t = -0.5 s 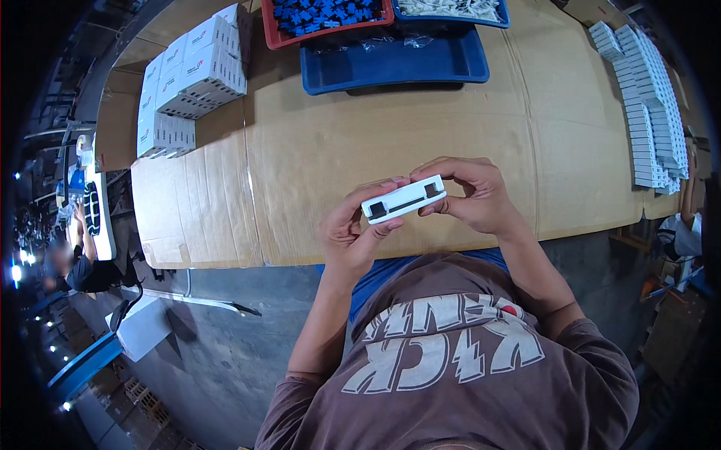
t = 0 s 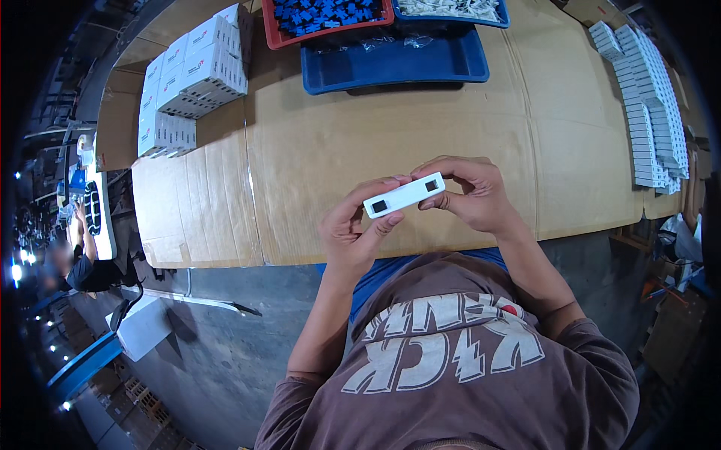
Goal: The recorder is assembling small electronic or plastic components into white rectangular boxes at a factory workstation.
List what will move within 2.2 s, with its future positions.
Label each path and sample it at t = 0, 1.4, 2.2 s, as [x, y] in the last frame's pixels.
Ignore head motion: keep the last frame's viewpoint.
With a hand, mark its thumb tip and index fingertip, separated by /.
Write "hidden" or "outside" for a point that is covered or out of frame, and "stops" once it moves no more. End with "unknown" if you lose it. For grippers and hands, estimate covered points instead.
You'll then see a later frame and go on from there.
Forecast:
small white printed box: [403, 196] [382, 155] [428, 189]
left hand: [405, 218]/[389, 180] [376, 183]/[363, 160] [421, 244]/[406, 208]
right hand: [422, 203]/[416, 179] [424, 169]/[429, 130] [429, 230]/[454, 159]

